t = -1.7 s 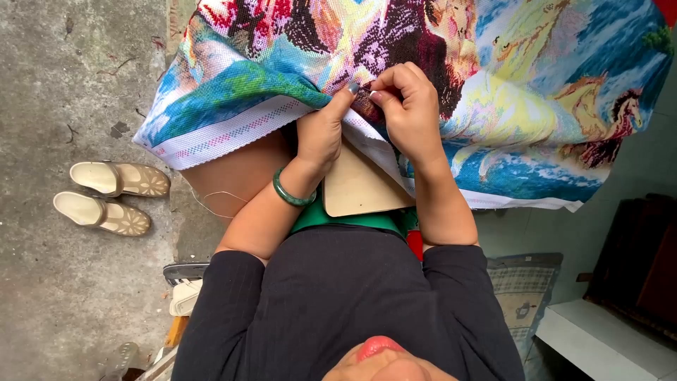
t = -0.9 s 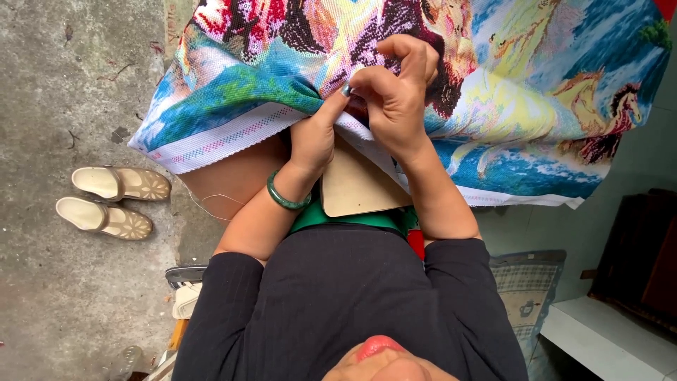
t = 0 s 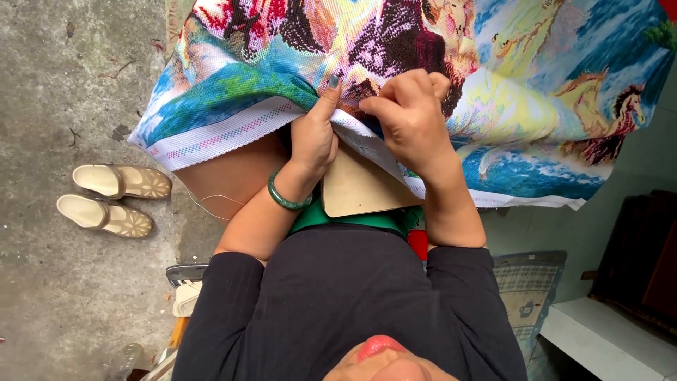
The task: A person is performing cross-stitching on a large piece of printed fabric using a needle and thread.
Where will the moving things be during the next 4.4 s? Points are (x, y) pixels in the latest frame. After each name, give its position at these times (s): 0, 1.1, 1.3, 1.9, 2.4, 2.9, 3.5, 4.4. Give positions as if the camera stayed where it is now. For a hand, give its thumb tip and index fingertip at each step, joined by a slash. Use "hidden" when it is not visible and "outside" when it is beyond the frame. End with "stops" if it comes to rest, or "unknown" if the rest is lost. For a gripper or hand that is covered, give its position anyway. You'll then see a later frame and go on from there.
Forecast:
needle with dark red thread: (357, 106) (357, 85) (358, 86) (356, 86) (363, 83) (365, 85) (364, 82) (454, 116)
left hand: (338, 84)/(339, 77) (336, 80)/(339, 74) (337, 80)/(339, 76) (346, 86)/(348, 79) (351, 81)/(352, 75) (354, 81)/(350, 68) (357, 80)/(355, 67) (342, 89)/(339, 80)
right hand: (369, 96)/(361, 105) (382, 78)/(365, 79) (382, 77)/(365, 80) (372, 82)/(372, 101) (374, 84)/(372, 83) (374, 85)/(374, 84) (375, 79)/(380, 57) (491, 94)/(474, 102)

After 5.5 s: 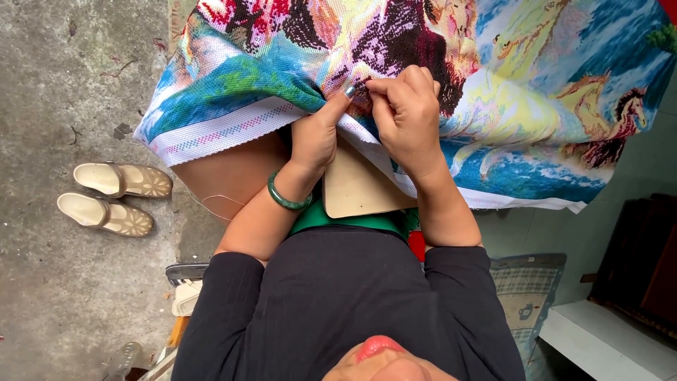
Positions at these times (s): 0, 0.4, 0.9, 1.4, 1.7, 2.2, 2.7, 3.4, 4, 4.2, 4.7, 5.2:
needle with dark red thread: (363, 85) (363, 85) (364, 89) (365, 89) (365, 88) (365, 89) (365, 88) (365, 89) (367, 86) (355, 82) (419, 173) (384, 97)
left hand: (350, 90)/(351, 76) (353, 89)/(355, 76) (355, 82)/(350, 73) (355, 82)/(349, 73) (354, 82)/(349, 73) (354, 84)/(352, 70) (352, 81)/(345, 68) (354, 86)/(352, 74) (358, 87)/(361, 75) (346, 86)/(350, 74) (343, 88)/(344, 77) (375, 82)/(361, 73)
right hand: (376, 88)/(367, 86) (379, 91)/(370, 87) (375, 89)/(375, 90) (375, 89)/(376, 91) (376, 90)/(373, 89) (376, 90)/(372, 91) (374, 89)/(375, 91) (375, 90)/(376, 94) (372, 85)/(386, 77) (365, 64)/(356, 74) (443, 164)/(430, 167) (397, 94)/(392, 92)

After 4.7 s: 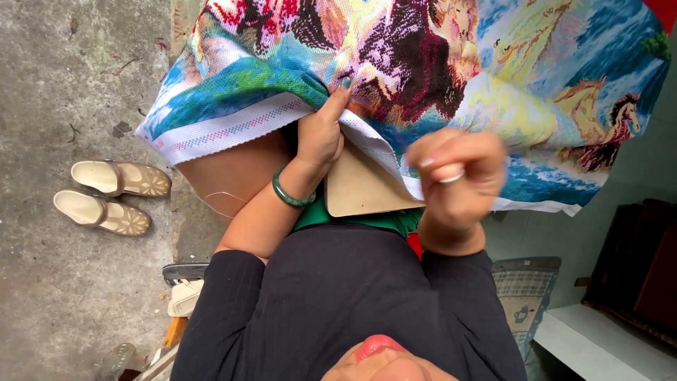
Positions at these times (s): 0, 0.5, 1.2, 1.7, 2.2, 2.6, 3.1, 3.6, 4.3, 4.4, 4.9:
colorful horse-print cross-stitch fabric: (424, 81) (437, 79) stops
needle with dark red thread: (422, 173) (387, 98) (369, 90) (368, 84) (369, 90) (370, 90) (369, 85) (498, 73) (369, 86) stops
left hand: (346, 89)/(347, 79) (378, 84)/(364, 75) (368, 91)/(358, 80) (362, 86)/(365, 82) (357, 86)/(353, 78) (358, 86)/(351, 78) (364, 91)/(366, 71) (351, 93)/(349, 77) (355, 91)/(357, 83) stops
right hand: (446, 163)/(432, 166) (400, 96)/(395, 94) (380, 93)/(375, 88) (377, 86)/(375, 89) (378, 92)/(378, 95) (379, 90)/(378, 93) (375, 81)/(375, 57) (553, 55)/(542, 60) (381, 90)/(374, 88) stops

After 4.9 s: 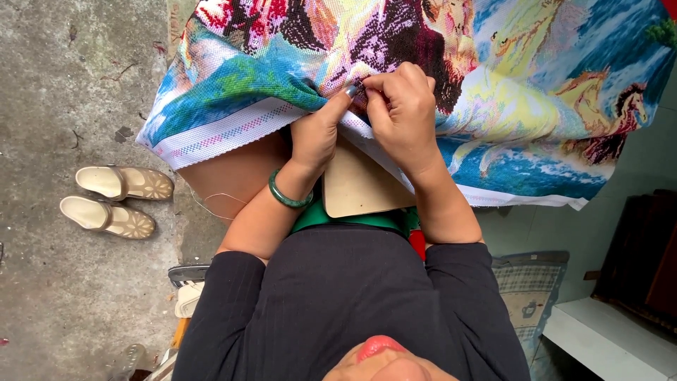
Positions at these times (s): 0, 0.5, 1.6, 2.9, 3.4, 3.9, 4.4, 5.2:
needle with dark red thread: (360, 84) (361, 84) (362, 90) (355, 103) (361, 79) stops
left hand: (349, 90)/(350, 79) (355, 83)/(355, 74) (351, 87)/(349, 81) (340, 81)/(342, 80) stops
right hand: (373, 89)/(365, 87) (371, 90)/(369, 90) (369, 91)/(372, 93) (375, 93)/(363, 102) (379, 74)/(367, 79) (377, 78)/(367, 77) (375, 75)/(368, 80) (372, 71)/(368, 78)

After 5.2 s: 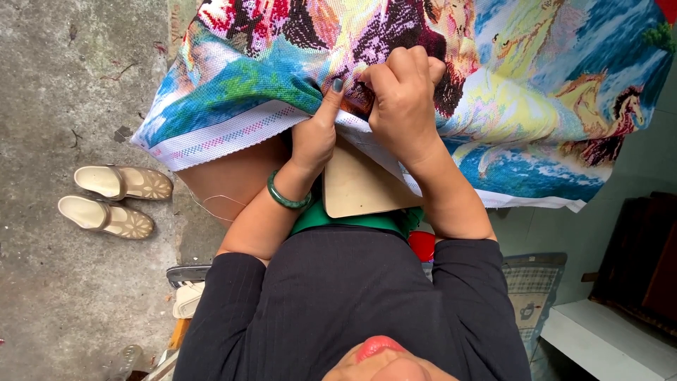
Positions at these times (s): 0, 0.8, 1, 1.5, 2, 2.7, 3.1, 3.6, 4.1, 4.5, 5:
needle with dark red thread: (359, 77) (362, 83) (363, 83) (364, 84) (363, 82) (390, 93) (441, 62) (356, 88) (358, 85) (356, 84) (359, 89)
right hand: (372, 73)/(367, 80) (372, 82)/(370, 84) (373, 81)/(371, 81) (374, 80)/(370, 80) (371, 79)/(371, 78) (411, 88)/(398, 98) (451, 65)/(447, 57) (370, 90)/(362, 89) (372, 90)/(365, 86) (369, 91)/(363, 88) (371, 91)/(368, 92)

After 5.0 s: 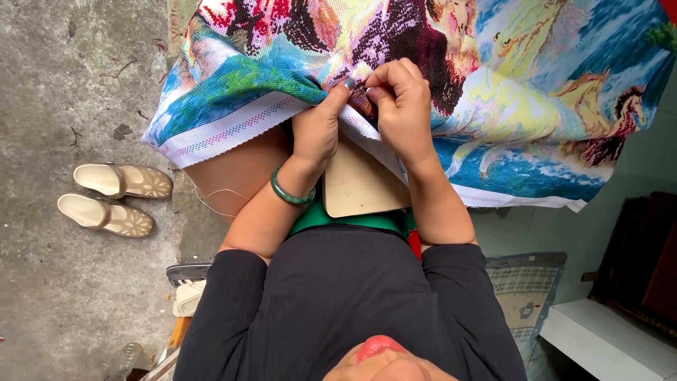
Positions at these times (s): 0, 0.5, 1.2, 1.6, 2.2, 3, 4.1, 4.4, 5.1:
colorful horse-print cross-stitch fabric: (426, 78) (427, 77) (424, 78) (430, 77) (424, 78) (424, 79) (426, 78) (426, 79) (449, 84)
needle with dark red thread: (362, 88) (360, 84) (394, 134) (376, 91) (361, 85) (362, 86) (368, 89) (368, 89) (367, 78)
left hand: (349, 82)/(344, 77) (351, 84)/(354, 74) (337, 81)/(336, 77) (357, 90)/(349, 81) (359, 89)/(350, 80) (352, 79)/(348, 76) (354, 86)/(351, 81) (355, 85)/(353, 86) (354, 97)/(360, 76)
right hand: (374, 90)/(371, 91) (369, 85)/(372, 71) (403, 131)/(402, 133) (391, 87)/(383, 87) (372, 88)/(366, 81) (373, 86)/(373, 88) (376, 88)/(376, 88) (376, 88)/(376, 88) (380, 68)/(370, 76)

